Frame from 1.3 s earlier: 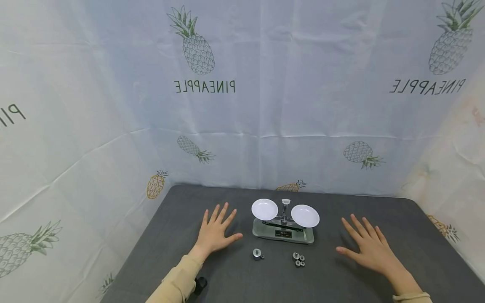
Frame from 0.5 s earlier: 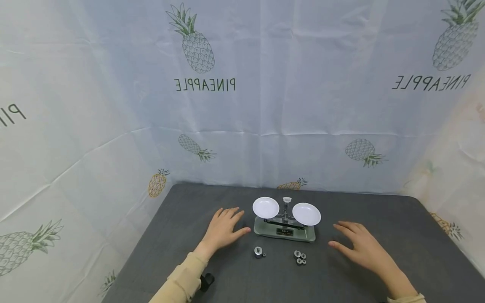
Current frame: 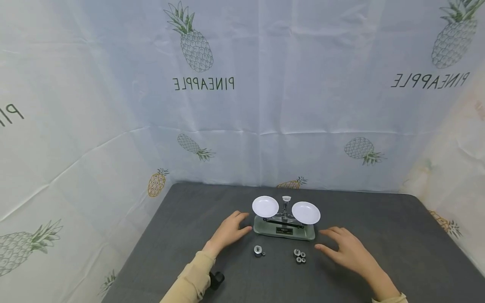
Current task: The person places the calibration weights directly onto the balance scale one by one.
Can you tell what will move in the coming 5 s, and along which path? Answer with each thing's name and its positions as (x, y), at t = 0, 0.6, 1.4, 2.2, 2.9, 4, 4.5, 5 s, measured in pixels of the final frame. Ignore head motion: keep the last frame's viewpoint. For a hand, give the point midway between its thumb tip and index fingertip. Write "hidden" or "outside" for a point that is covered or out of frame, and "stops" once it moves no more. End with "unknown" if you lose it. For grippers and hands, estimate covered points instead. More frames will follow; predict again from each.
small silver calibration weight: (302, 254) (302, 254) (302, 254) (302, 254) (303, 254) (303, 250) (305, 243) (306, 238)
left hand: (250, 224) (257, 226) (259, 225) stops
right hand: (319, 243) (307, 250) (303, 254) (304, 258) (303, 259) (306, 256) (306, 249) (309, 243)

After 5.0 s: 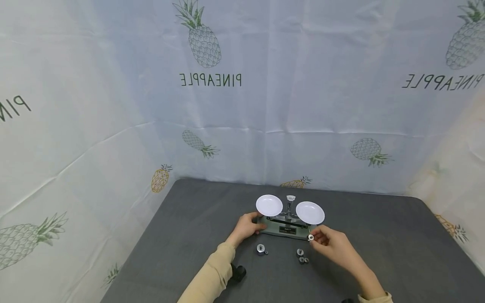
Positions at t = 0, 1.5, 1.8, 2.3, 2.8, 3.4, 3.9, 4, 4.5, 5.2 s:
small silver calibration weight: (311, 238) (308, 210) stops
right hand: (313, 243) (309, 212) (307, 213) (306, 212) (308, 212) (313, 215) (317, 227) (318, 232) (313, 249) (309, 261)

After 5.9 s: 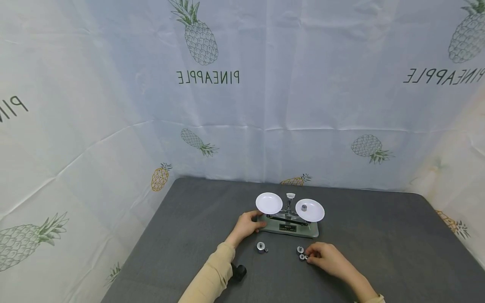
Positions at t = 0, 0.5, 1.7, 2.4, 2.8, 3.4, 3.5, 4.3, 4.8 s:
tiny silver calibration weight: (307, 258) (311, 253) (313, 226) (313, 207) (312, 207) stops
right hand: (307, 262) (312, 258) (315, 231) (315, 211) (314, 210) (311, 210) (312, 210) (317, 215) (316, 225)

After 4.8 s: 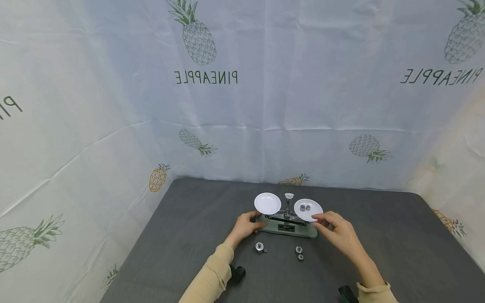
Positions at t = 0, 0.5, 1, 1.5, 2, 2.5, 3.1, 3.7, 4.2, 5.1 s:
medium silver calibration weight: (299, 250) (299, 250) (299, 250) (299, 250) (299, 250) (299, 250) (298, 250) (298, 250) (301, 245) (308, 221)
right hand: (315, 225) (310, 238) (305, 246) (301, 251) (299, 253) (300, 254) (300, 254) (300, 255) (302, 249) (310, 226)

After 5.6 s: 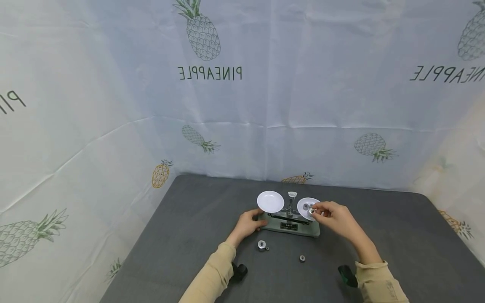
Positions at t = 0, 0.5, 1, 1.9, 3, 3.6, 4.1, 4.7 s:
small silver calibration weight: (302, 258) (302, 258) (302, 258) (302, 258) (302, 258) (302, 258) (305, 253) (315, 228)
right hand: (314, 215) (311, 214) (311, 213) (311, 236) (304, 263) (303, 263) (306, 258) (317, 233)

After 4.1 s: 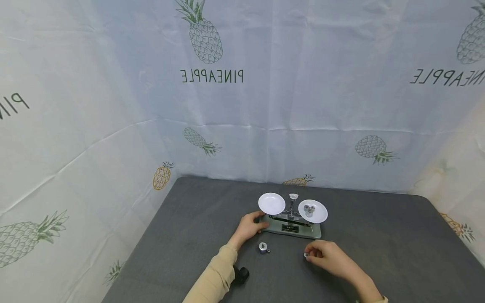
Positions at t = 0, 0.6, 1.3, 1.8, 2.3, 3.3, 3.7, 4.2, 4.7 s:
small silver calibration weight: (306, 255) (316, 229) (317, 212) stops
right hand: (308, 260) (318, 234) (321, 216) (318, 215) (319, 214) (331, 219) (325, 226) (316, 229) (314, 230)

